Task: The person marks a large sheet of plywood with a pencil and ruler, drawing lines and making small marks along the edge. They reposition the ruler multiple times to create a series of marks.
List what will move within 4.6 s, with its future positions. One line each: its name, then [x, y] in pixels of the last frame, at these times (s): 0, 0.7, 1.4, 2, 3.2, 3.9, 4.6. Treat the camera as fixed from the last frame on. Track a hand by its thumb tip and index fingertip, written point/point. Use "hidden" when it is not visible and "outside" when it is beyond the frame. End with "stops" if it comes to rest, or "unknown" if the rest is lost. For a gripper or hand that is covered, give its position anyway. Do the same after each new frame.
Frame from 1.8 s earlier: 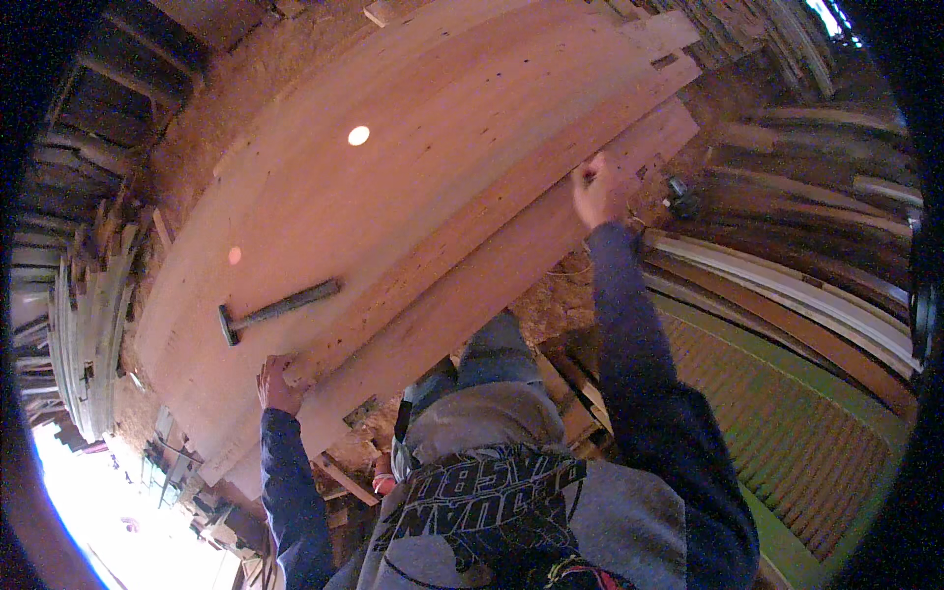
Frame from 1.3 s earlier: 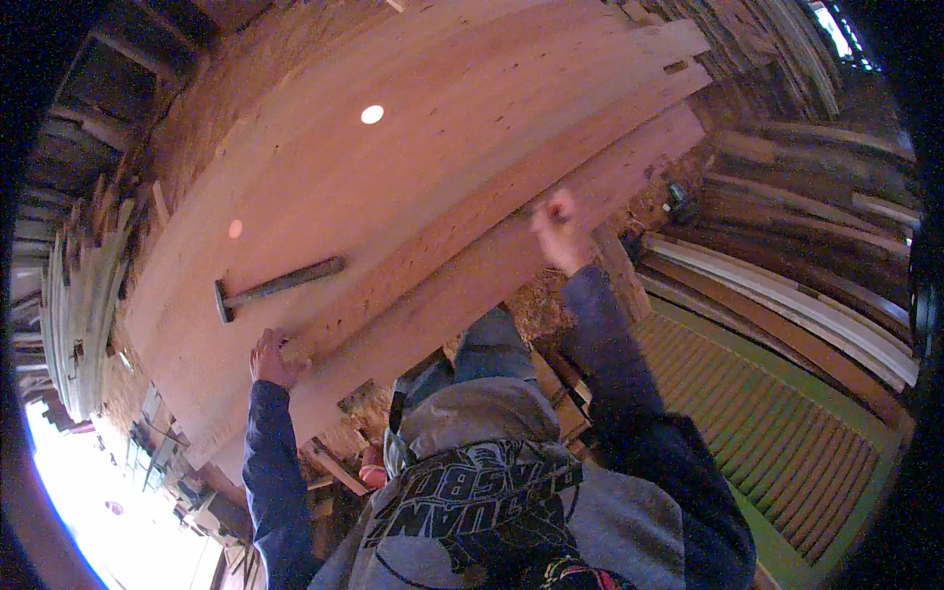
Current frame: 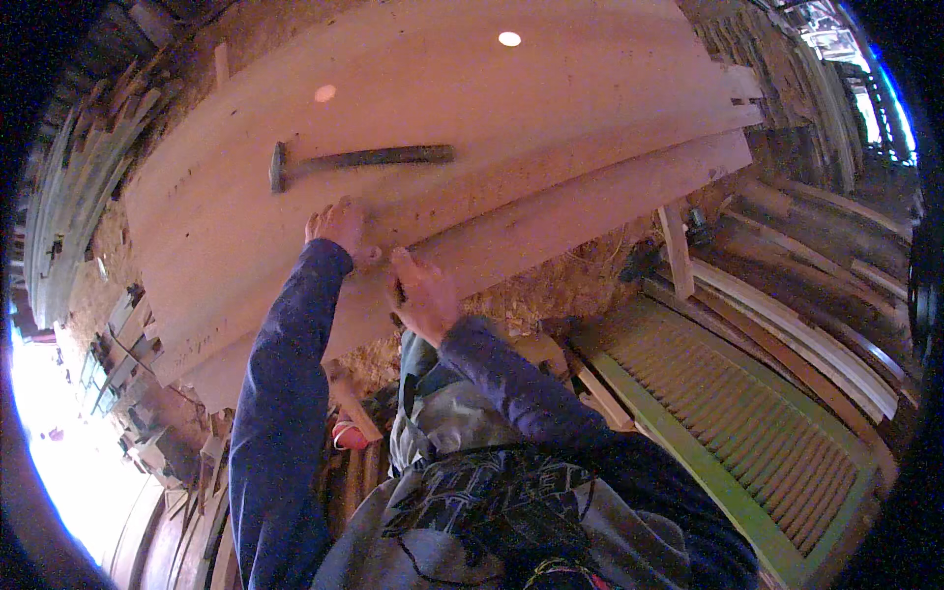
black pencil: [398, 291] [368, 286] [448, 238] [495, 225] [385, 292] [308, 333] [231, 377]
left hand: [374, 256]/[359, 217] [365, 239]/[352, 204] [362, 243]/[349, 205] [370, 237]/[362, 201] [220, 334]/[219, 300] [234, 320]/[233, 280] [240, 321]/[244, 276]
right hand: [409, 270]/[416, 269] [378, 270]/[387, 260] [445, 238]/[448, 237] [479, 214]/[490, 218] [370, 275]/[385, 287] [291, 319]/[302, 327] [220, 367]/[227, 373]

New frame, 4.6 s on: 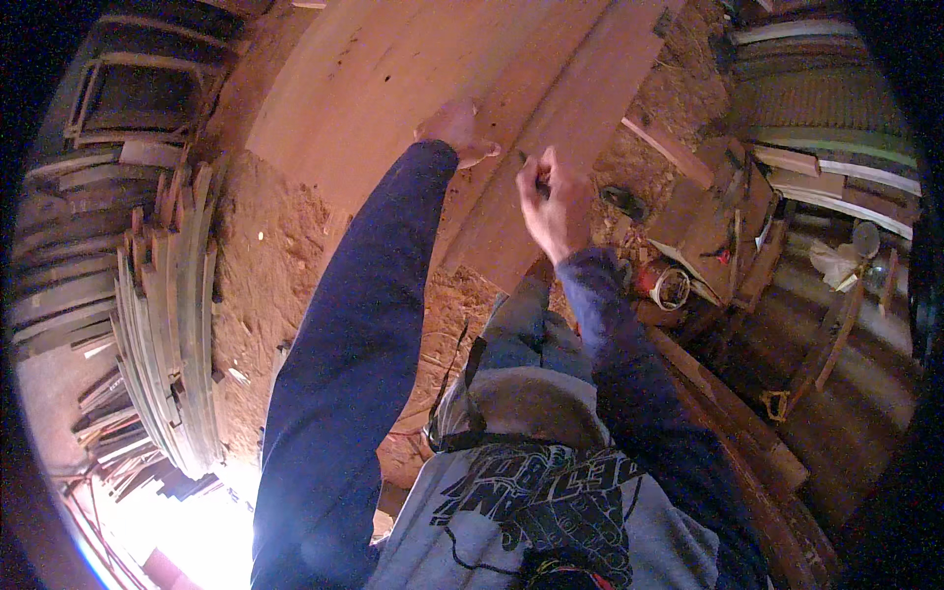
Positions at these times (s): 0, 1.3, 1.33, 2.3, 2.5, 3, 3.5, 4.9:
black pencil: [538, 177] hidden hidden [715, 291] [724, 274] [742, 233] hidden hidden
left hand: [493, 154]/[470, 114] [465, 141]/[451, 113] [462, 141]/[449, 113] [779, 255]/[777, 222] [807, 291]/[812, 262] [819, 231]/[812, 215] [768, 193]/[745, 184] [777, 132]/[753, 117]
right hand: [517, 171]/[529, 177] [617, 375]/[617, 378] [613, 377]/[613, 380] [713, 282]/[717, 293] [724, 277]/[724, 288] [743, 222]/[745, 229] [744, 188]/[745, 198] [743, 171]/[746, 176]

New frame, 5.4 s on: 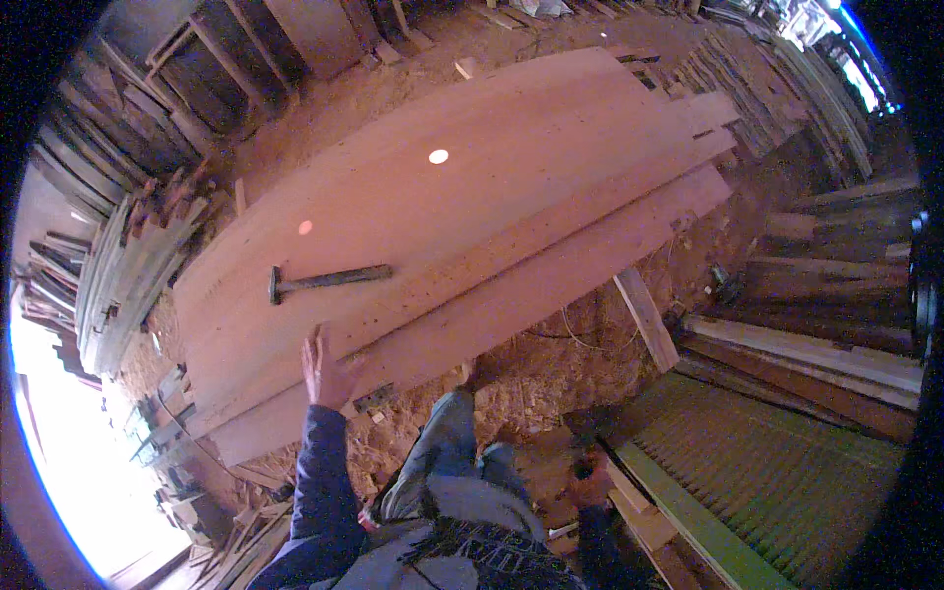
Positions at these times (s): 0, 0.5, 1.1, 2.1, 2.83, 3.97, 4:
black pencil: hidden hidden hidden hidden [262, 394] [213, 403] [213, 406]
steel try square ruler with black handle: [584, 463] [568, 233] [562, 171] [447, 361] [300, 492] [274, 444] [273, 445]
left hand: [365, 363]/[333, 327] [357, 379]/[334, 344] [340, 300]/[325, 276] [435, 397]/[411, 386] [299, 546]/[300, 547] [258, 478]/[270, 487] [257, 478]/[269, 487]
right hand: [571, 464]/[587, 456] [577, 269]/[585, 245] [584, 206]/[573, 174] [465, 376]/[464, 356] [262, 409]/[274, 410] [208, 407]/[216, 404] [209, 410]/[215, 407]

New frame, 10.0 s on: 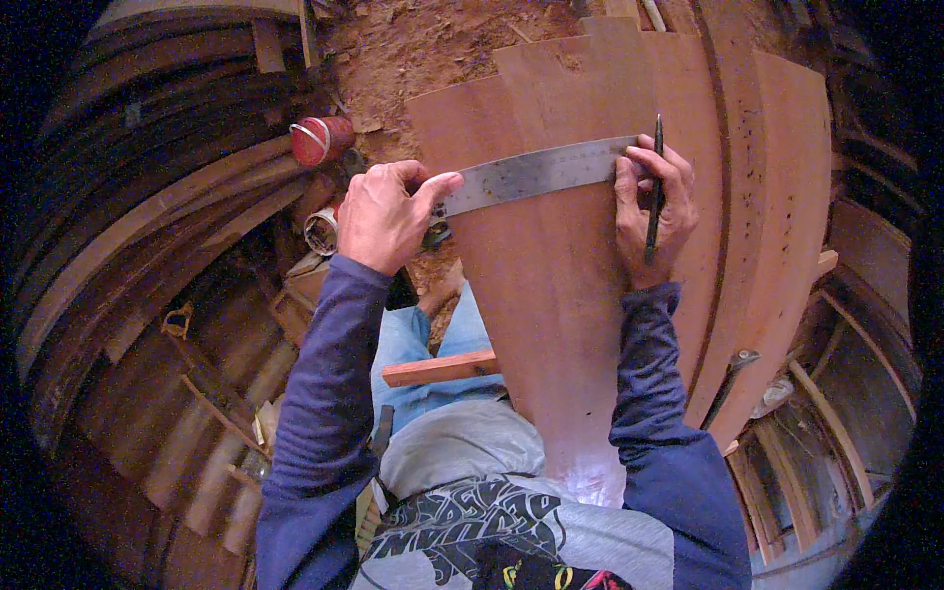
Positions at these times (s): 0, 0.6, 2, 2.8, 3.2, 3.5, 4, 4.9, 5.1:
black pencil: [655, 190] [666, 196] [667, 197] [666, 198] [665, 197] [665, 197] [691, 198] [706, 203] [702, 208]
right hand: [624, 160]/[633, 147] [632, 160]/[643, 147] [632, 159]/[644, 148] [631, 162]/[644, 151] [630, 161]/[643, 149] [630, 160]/[643, 151] [671, 158]/[672, 137] [676, 143]/[681, 180] [676, 146]/[685, 186]

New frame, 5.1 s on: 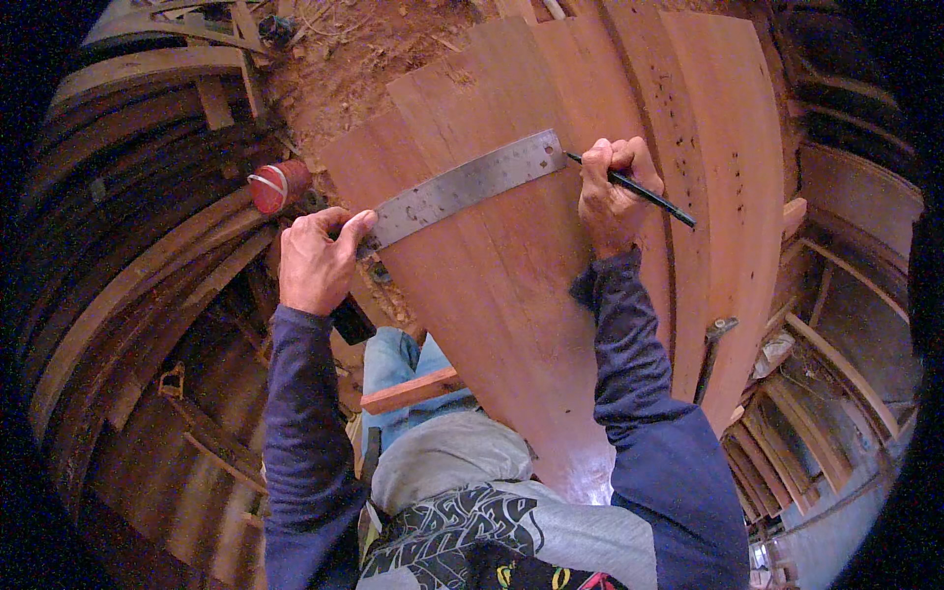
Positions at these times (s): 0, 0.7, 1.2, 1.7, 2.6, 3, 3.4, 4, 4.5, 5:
black pencil: [631, 186] [627, 179] [657, 208] [627, 457] [630, 471] stops
steel try square ruler with black handle: [459, 187] [457, 193] [402, 272] [462, 399] [546, 461] [546, 463] [552, 463] [566, 474] [561, 445] [567, 448]
left hand: [369, 214]/[354, 227] [365, 222]/[352, 232] [324, 322]/[322, 325] [400, 429]/[389, 421] [509, 483]/[496, 472] [511, 484]/[497, 473] [518, 483]/[506, 472] [535, 483]/[524, 471] [523, 469]/[517, 462] [530, 473]/[521, 463]
right hand: [592, 131]/[609, 168] [599, 130]/[608, 161] [652, 173]/[641, 179] [643, 441]/[650, 425] [637, 463]/[642, 458] stops

